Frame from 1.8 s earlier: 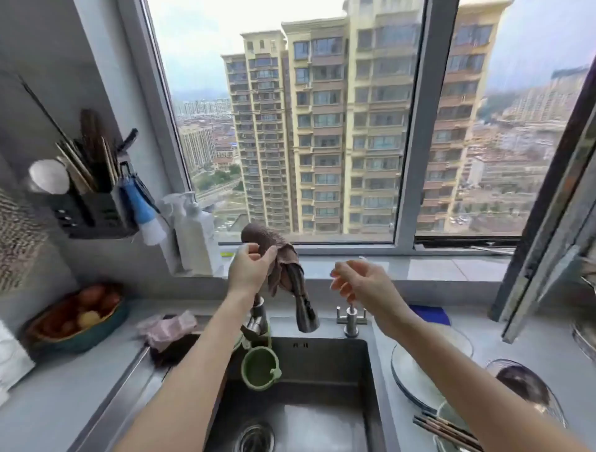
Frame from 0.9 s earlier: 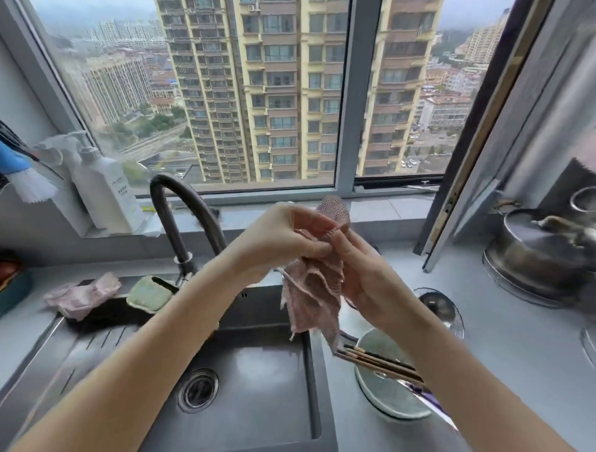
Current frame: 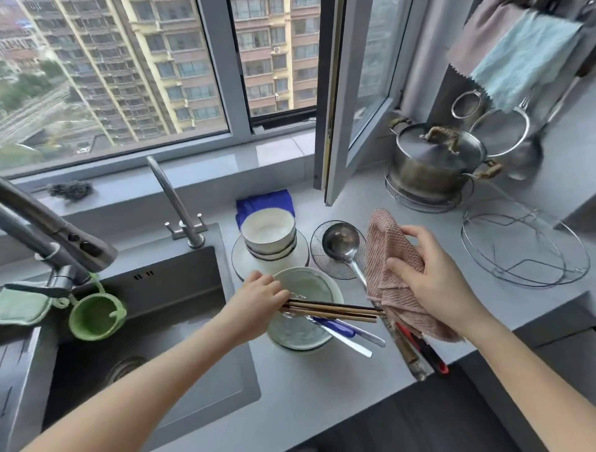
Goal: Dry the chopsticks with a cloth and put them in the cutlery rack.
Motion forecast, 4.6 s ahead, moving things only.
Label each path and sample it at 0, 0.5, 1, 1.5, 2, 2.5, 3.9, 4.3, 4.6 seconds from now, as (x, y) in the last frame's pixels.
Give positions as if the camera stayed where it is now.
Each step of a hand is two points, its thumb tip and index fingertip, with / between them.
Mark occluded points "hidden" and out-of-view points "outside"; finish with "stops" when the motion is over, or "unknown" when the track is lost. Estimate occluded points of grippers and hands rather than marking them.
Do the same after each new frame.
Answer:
pinkish-brown dish cloth: (393, 272) (374, 269) (366, 263) (366, 266) (369, 260) (314, 222) outside outside outside
brown wooden chopsticks: (330, 310) (327, 312) (318, 307) (324, 306) (316, 284) (246, 208) outside outside outside
left hand: (260, 319)/(275, 309) (285, 298)/(289, 296) (275, 290)/(276, 285) (274, 300)/(279, 293) (267, 275)/(271, 270) (211, 237)/(217, 247) outside outside outside
right hand: (385, 259)/(390, 229) (367, 255)/(372, 227) (361, 252)/(367, 224) (361, 255)/(369, 227) (363, 244)/(374, 218) (327, 197)/(323, 196) outside outside outside

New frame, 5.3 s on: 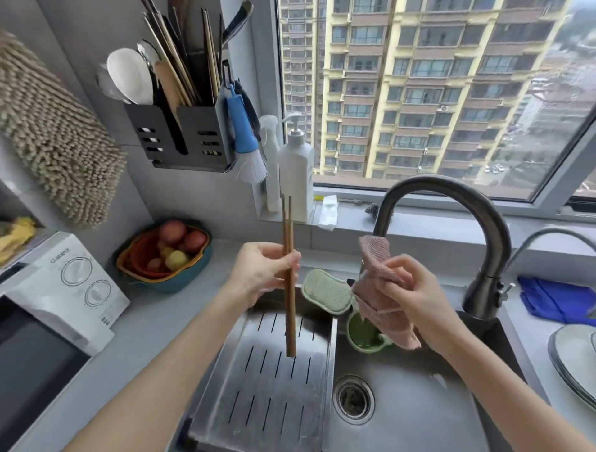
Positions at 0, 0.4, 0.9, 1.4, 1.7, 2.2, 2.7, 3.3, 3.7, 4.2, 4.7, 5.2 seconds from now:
pinkish-brown dish cloth: (380, 296) (300, 226) (290, 180) (274, 148) (273, 160) (328, 196) (439, 259) outside outside outside outside (485, 336)
brown wooden chopsticks: (290, 280) (277, 309) (153, 128) (156, 16) (171, 31) (167, 56) stops
black chopsticks with gold bands: outside outside outside outside outside outside outside outside outside outside (594, 332) (513, 339)
left hand: (298, 255)/(295, 257) (302, 264)/(297, 271) (177, 122)/(174, 121) (187, 38)/(184, 44) (209, 79)/(194, 83) (158, 29)/outside (362, 75)/(387, 42) outside outside outside (523, 347)/(524, 375) (474, 251)/(458, 255)
right hand: (374, 280)/(377, 275) (309, 231)/(306, 222) (278, 168)/(282, 127) (265, 131)/(264, 105) (266, 144)/(267, 119) (318, 179)/(320, 149) (423, 235)/(430, 198) outside outside outside outside (496, 323)/(505, 325)

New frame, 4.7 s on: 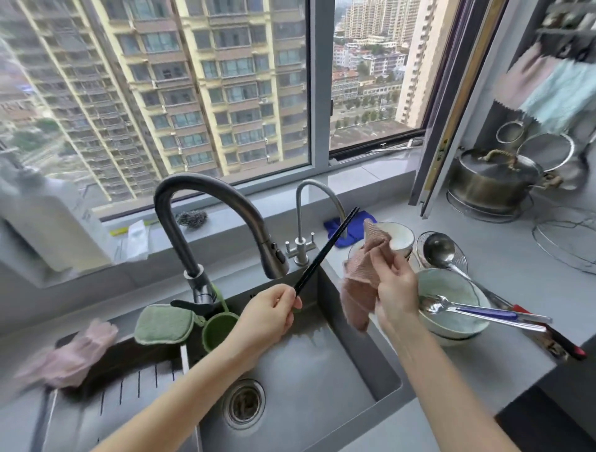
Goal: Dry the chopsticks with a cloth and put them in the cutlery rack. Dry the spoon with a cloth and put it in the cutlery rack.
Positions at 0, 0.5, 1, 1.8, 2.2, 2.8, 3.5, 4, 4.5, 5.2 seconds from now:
pinkish-brown dish cloth: (363, 275) (236, 303) (147, 371) outside outside outside outside (353, 320) (586, 330) (576, 299)
black chopsticks with gold bands: (325, 252) (258, 291) (76, 310) (44, 361) outside outside outside stops
all-steel spoon: (480, 315) (480, 315) (480, 315) (480, 315) (480, 315) (480, 315) (480, 315) (480, 315) (482, 316) (469, 328)
left hand: (291, 288)/(299, 309) (193, 237)/(204, 242) (42, 268)/(60, 283) (33, 304)/(36, 306) outside outside outside (288, 227)/(290, 216) (453, 309)/(458, 306) (445, 310)/(458, 310)
right hand: (370, 250)/(370, 246) (246, 286)/(240, 287) (154, 356)/(139, 358) (8, 284)/outside outside outside outside (341, 296)/(346, 253) (570, 296)/(585, 264) (557, 272)/(567, 240)

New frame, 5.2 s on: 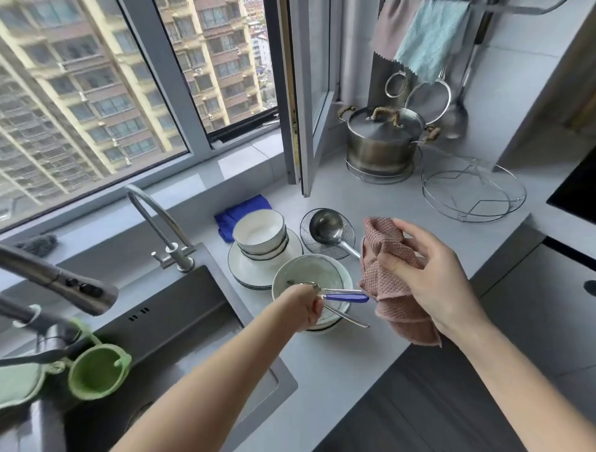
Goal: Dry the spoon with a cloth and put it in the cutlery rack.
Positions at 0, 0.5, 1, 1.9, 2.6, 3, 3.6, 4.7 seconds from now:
pinkish-brown dish cloth: (393, 282) (279, 297) (226, 288) (34, 399) outside outside outside outside
all-steel spoon: (337, 313) (233, 358) (82, 368) outside outside outside hidden hidden
left hand: (313, 300)/(319, 300) (266, 302)/(263, 314) (136, 356)/(126, 384) (16, 406)/(10, 445) outside outside unknown
right hand: (374, 256)/(388, 216) (269, 268)/(279, 236) (213, 251)/(220, 248) (36, 358)/(13, 371) outside outside outside outside

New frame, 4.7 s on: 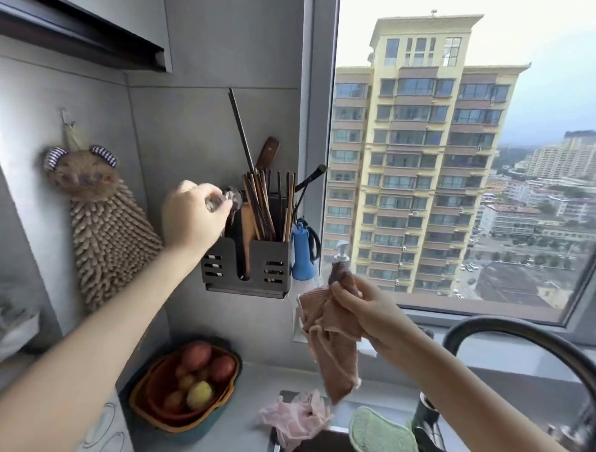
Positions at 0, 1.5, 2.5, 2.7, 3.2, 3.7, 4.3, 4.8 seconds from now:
pinkish-brown dish cloth: (332, 334) hidden outside outside outside outside outside (411, 401)
all-steel spoon: (226, 203) hidden hidden hidden hidden hidden (215, 208) (215, 208)
blue-handled spoon: hidden outside outside outside outside outside outside (367, 370)
left hand: (232, 202)/(221, 196) outside outside outside outside outside outside (334, 316)/(338, 327)

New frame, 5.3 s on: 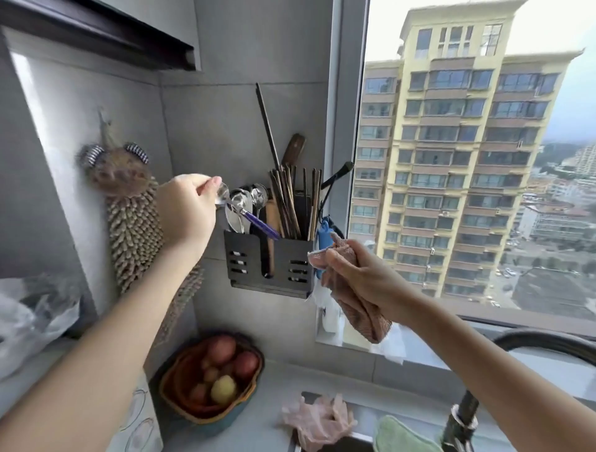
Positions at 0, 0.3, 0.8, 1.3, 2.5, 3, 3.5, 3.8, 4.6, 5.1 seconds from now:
pinkish-brown dish cloth: (356, 294) (345, 294) (347, 303) (370, 322) hidden hidden outside outside outside outside
blue-handled spoon: (251, 218) (241, 207) (240, 214) (249, 218) hidden hidden hidden hidden hidden (297, 249)
left hand: (218, 173)/(216, 185) (222, 159)/(219, 172) (230, 167)/(223, 177) (241, 214)/(245, 211) outside outside outside outside outside (482, 385)/(486, 397)
right hand: (322, 253)/(326, 252) (314, 254)/(320, 255) (324, 256)/(322, 257) (348, 276)/(342, 274) unknown

